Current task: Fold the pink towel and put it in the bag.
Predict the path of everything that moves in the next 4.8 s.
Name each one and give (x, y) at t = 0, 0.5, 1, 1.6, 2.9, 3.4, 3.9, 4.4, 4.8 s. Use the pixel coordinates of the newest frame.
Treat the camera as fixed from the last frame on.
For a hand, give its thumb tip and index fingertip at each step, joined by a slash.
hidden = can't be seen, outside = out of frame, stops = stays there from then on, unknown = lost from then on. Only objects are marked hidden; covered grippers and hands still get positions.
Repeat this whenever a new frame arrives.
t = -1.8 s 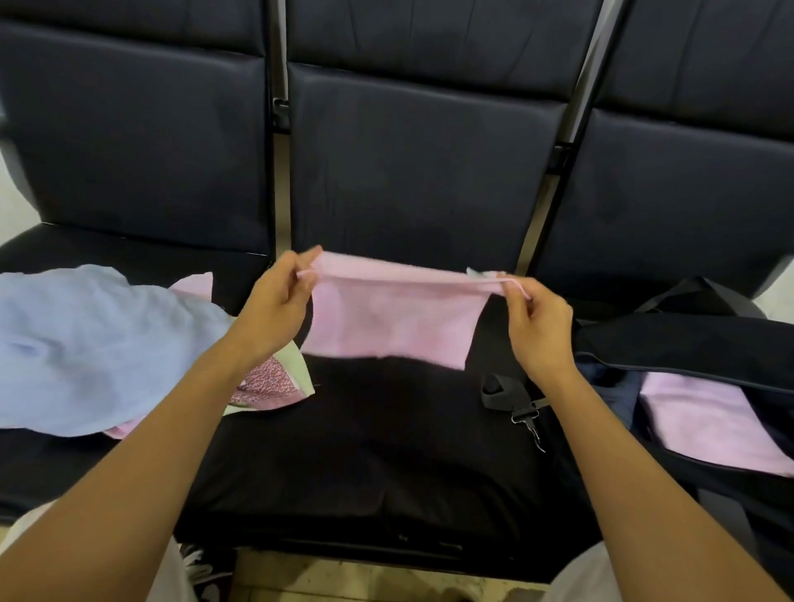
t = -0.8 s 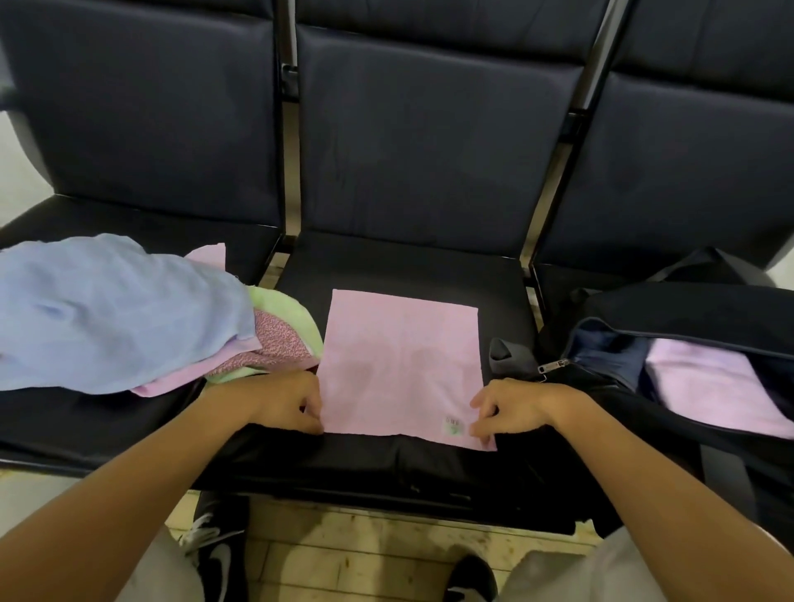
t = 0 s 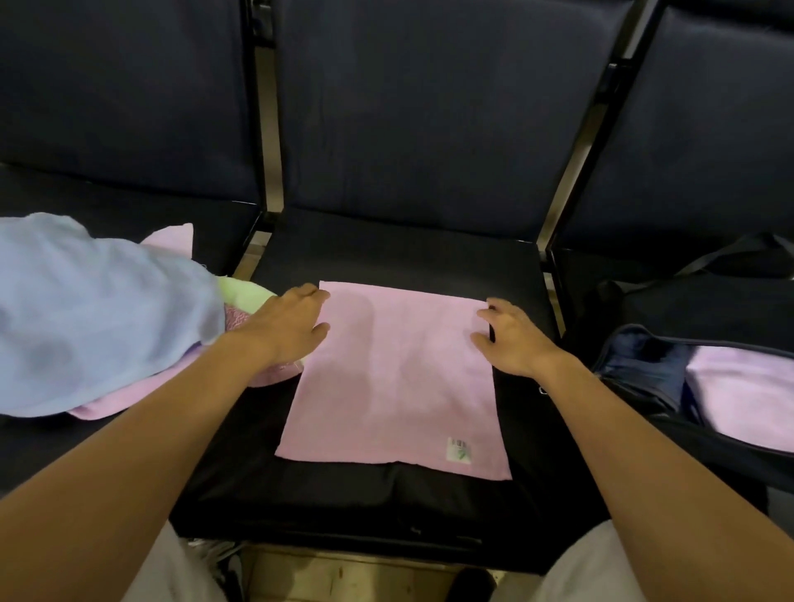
pink towel: (399, 376) (398, 379) (399, 386) (401, 390) (400, 418) stops
left hand: (328, 320)/(328, 285) (334, 312)/(328, 297) (327, 310)/(336, 296) (322, 322)/(323, 320) (306, 466)/(299, 469) (292, 454)/(288, 457) (396, 466)/(400, 457) (391, 456)/(395, 462) (400, 422)/(402, 399)
right hand: (474, 333)/(479, 316) (474, 318)/(480, 325) (478, 331)/(474, 316) (492, 343)/(507, 342) (513, 472)/(508, 480) (516, 468)/(499, 470) (431, 461)/(422, 453) (437, 460)/(430, 469) (424, 424)/(414, 394)

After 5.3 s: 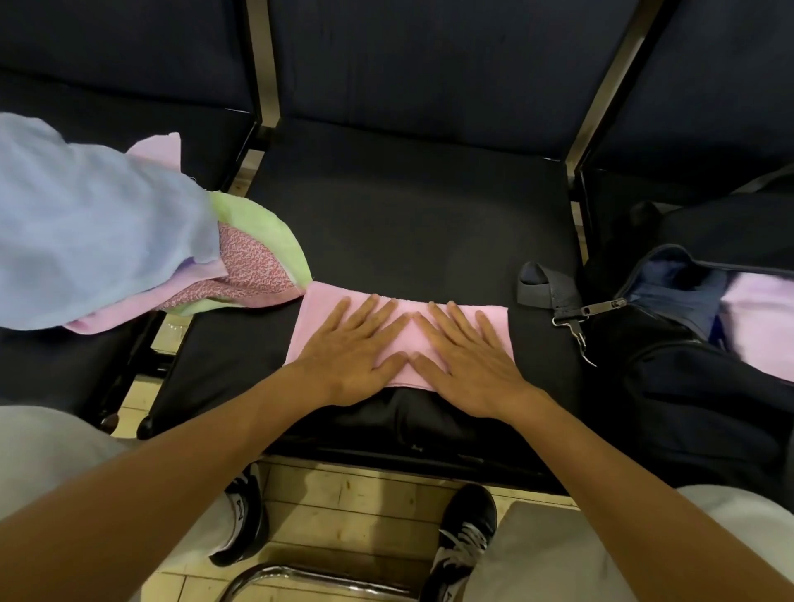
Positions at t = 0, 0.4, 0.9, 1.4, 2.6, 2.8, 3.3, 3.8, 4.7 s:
pink towel: (404, 343) (396, 342) (404, 342) (403, 339) (412, 302) (434, 315) (432, 318) (436, 317) (435, 327)
left hand: (404, 354)/(409, 304) (357, 333)/(355, 285) (317, 328)/(322, 280) (319, 316)/(324, 266) (455, 346)/(472, 271) (433, 325)/(441, 272) (419, 338)/(426, 294) (422, 342)/(431, 300) (422, 338)/(422, 294)
right hand: (415, 355)/(418, 307) (437, 346)/(437, 303) (493, 340)/(490, 299) (487, 331)/(480, 302) (448, 300)/(440, 293) (463, 312)/(450, 298) (471, 312)/(464, 320) (477, 308)/(478, 309) (462, 326)/(478, 338)

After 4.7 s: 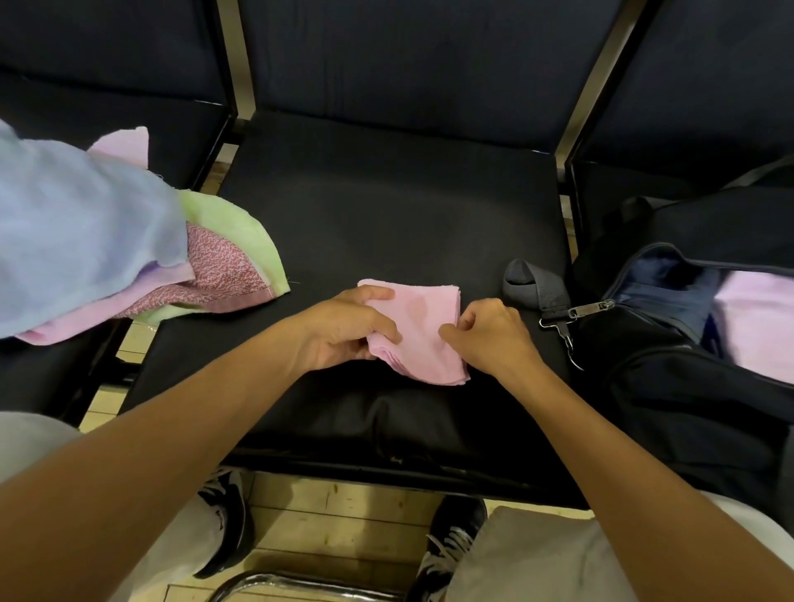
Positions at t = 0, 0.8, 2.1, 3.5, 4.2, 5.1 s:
pink towel: (417, 330) (420, 267) (595, 281) outside outside outside
light blue towel: (62, 230) (62, 230) (62, 230) (62, 230) (62, 230) outside
left hand: (402, 343)/(404, 296) (421, 276)/(431, 212) (541, 300)/(554, 210) (771, 352)/(762, 264) (636, 231)/(624, 258) (119, 280)/(84, 262)
right hand: (446, 328)/(462, 341) (445, 288)/(419, 293) (643, 237)/(623, 261) outside (714, 236)/(692, 276) (136, 276)/(149, 303)

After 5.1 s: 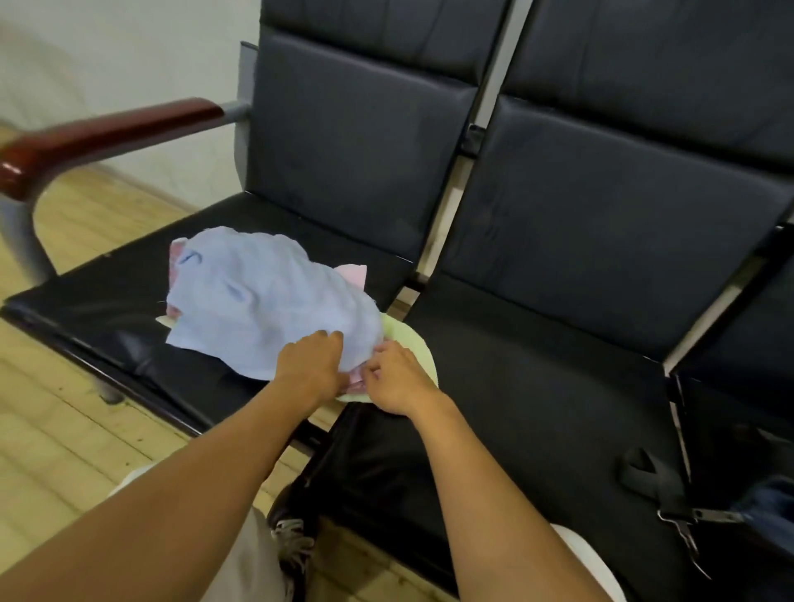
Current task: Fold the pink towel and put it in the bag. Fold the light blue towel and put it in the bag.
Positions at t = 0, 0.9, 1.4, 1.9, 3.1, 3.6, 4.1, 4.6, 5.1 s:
light blue towel: (267, 302) (276, 299) (480, 304) outside outside outside outside (624, 515) (636, 594)
left hand: (352, 367)/(334, 349) (374, 329)/(358, 326) (432, 186)/(438, 209) outside (712, 120)/(678, 79) outside (599, 238)/(545, 221) (480, 497)/(443, 449) (462, 578)/(464, 515)
right hand: (367, 370)/(364, 390) (455, 310)/(439, 311) outside/(779, 232) outside outside outside outside (684, 573)/(712, 570) outside/(704, 578)

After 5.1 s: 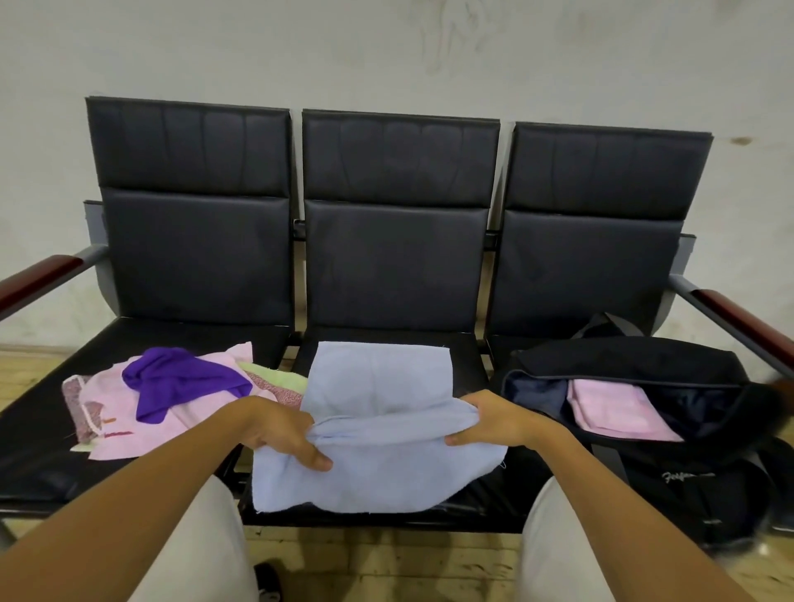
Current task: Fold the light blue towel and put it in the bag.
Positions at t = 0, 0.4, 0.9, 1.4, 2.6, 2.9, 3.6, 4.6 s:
light blue towel: (382, 432) (387, 438) (386, 434) (382, 432) (381, 421) (381, 412) (381, 407) (383, 402)
left hand: (324, 475)/(331, 455) (347, 435)/(331, 426) (319, 393)/(315, 407) (317, 371)/(330, 370) (329, 355)/(333, 351) (320, 345)/(324, 340) (326, 342)/(323, 340) (331, 346)/(331, 349)
right hand: (447, 439)/(447, 426) (445, 435)/(467, 432) (459, 404)/(465, 418) (456, 376)/(451, 382) (454, 357)/(450, 360) (451, 351)/(450, 352) (445, 348)/(446, 347) (453, 357)/(455, 359)

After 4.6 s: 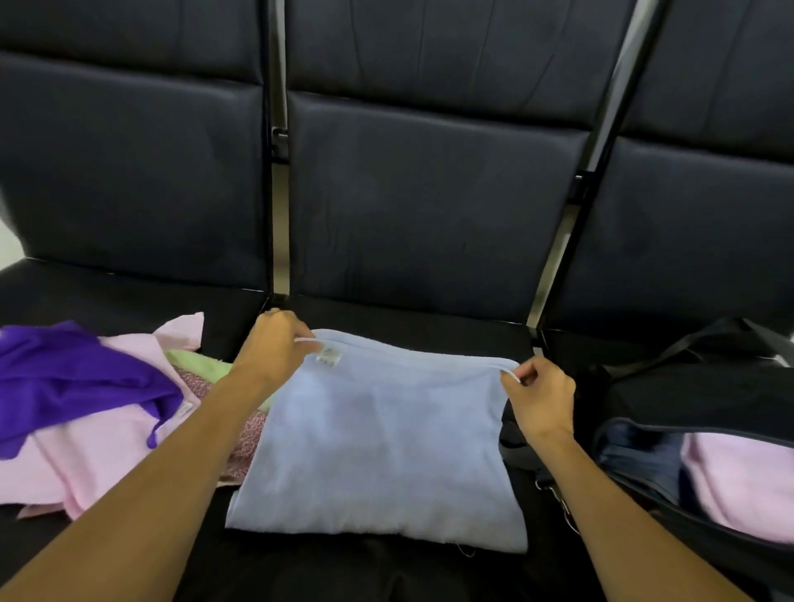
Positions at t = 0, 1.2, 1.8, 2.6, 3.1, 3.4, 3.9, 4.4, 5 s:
light blue towel: (390, 441) (435, 485) (418, 449) (398, 488) (391, 490) (389, 495) (393, 487) (403, 471) (412, 510)
left hand: (314, 342)/(314, 346) (269, 348)/(260, 351) (187, 336)/(185, 333) (210, 338)/(203, 339) (221, 369)/(223, 355) (231, 373)/(229, 355) (230, 349)/(228, 343) (210, 325)/(217, 319) (219, 337)/(238, 338)
right hand: (506, 375)/(511, 381) (667, 417)/(659, 415) (652, 379)/(653, 387) (616, 381)/(596, 390) (575, 405)/(582, 404) (582, 434)/(593, 441) (602, 400)/(597, 391) (627, 374)/(600, 381) (616, 373)/(587, 378)

